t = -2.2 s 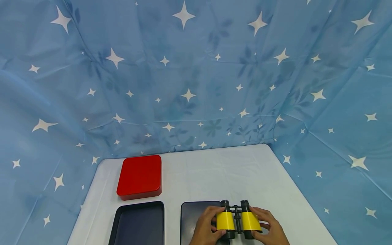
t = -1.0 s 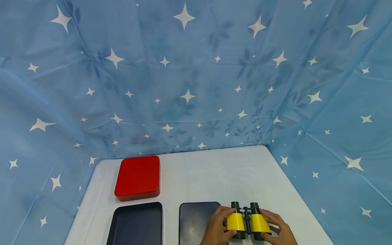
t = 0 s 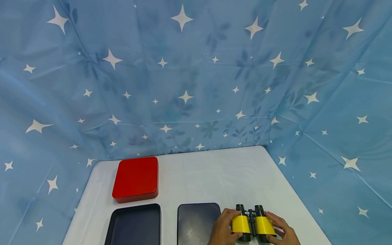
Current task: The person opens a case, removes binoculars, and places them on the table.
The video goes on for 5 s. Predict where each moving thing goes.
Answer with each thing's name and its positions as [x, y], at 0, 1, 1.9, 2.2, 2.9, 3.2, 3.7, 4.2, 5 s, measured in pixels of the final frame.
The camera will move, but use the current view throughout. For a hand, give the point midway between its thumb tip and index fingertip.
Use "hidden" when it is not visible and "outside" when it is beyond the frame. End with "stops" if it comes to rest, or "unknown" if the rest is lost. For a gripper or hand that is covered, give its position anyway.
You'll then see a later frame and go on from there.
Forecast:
left hand: [245, 223] [248, 222] [247, 221] [247, 219] [239, 211] [233, 207] [218, 202] [201, 199] [179, 196]
right hand: [268, 224] [269, 223] [269, 221] [268, 219] [259, 207] [253, 203] [239, 197] [223, 195] [197, 193]

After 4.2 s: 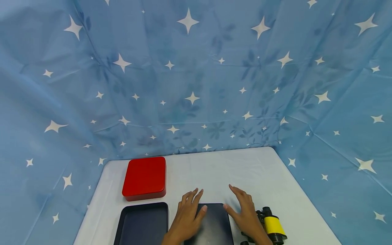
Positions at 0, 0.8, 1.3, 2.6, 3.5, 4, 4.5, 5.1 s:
left hand: [208, 199] [186, 195] [174, 193] [145, 184] [133, 179] stops
right hand: [229, 196] [204, 192] [194, 190] [173, 182] [165, 178] stops

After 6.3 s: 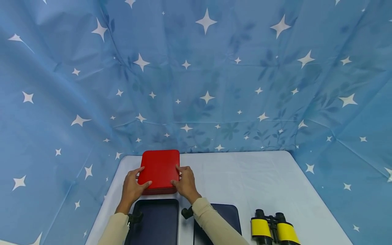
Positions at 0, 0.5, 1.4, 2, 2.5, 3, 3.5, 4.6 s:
red square case lid: [160, 169] [166, 168] [183, 165] [194, 167] [200, 169] [204, 171] [207, 173] [208, 177]
left hand: [148, 175] [155, 173] [174, 171] [185, 173] [192, 174] [197, 177] [199, 179] [201, 183]
right hand: [176, 174] [183, 172] [200, 171] [211, 173] [217, 175] [221, 178] [223, 180] [225, 184]

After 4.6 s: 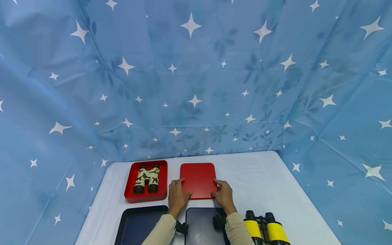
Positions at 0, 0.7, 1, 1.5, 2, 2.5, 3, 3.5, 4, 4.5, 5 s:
left hand: [191, 186] [191, 186] [192, 184] [190, 180] [180, 175] [168, 172] [153, 169] [149, 173] [150, 174] [150, 177] [151, 178]
right hand: [215, 187] [216, 185] [214, 181] [205, 174] [194, 169] [180, 166] [171, 167] [161, 169] [155, 172] [156, 172] [158, 173]

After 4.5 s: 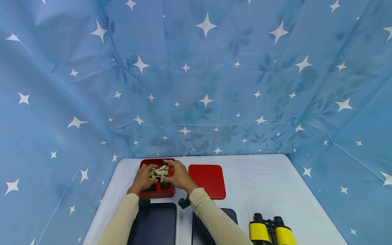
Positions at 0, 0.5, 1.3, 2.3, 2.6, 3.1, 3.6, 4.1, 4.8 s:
camouflage binoculars: [159, 176] [160, 176] [162, 178] [162, 178] [161, 178] [161, 175] [163, 173] [169, 173] [177, 173]
left hand: [159, 174] [160, 175] [163, 177] [163, 179] [162, 177] [162, 173] [165, 172] [171, 171] [179, 171]
right hand: [166, 170] [167, 171] [170, 172] [171, 173] [171, 173] [170, 173] [170, 172] [172, 170] [181, 171]

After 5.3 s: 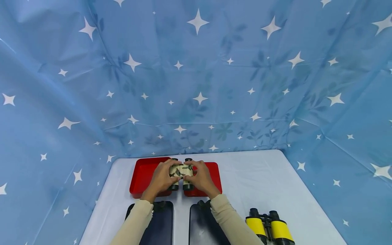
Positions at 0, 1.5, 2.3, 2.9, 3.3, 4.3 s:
camouflage binoculars: [181, 173] [205, 171] [214, 173] [220, 175] [225, 176] [233, 177]
left hand: [184, 171] [208, 169] [217, 171] [222, 173] [224, 172] [229, 174]
right hand: [186, 170] [210, 169] [219, 171] [226, 173] [230, 174] [240, 175]

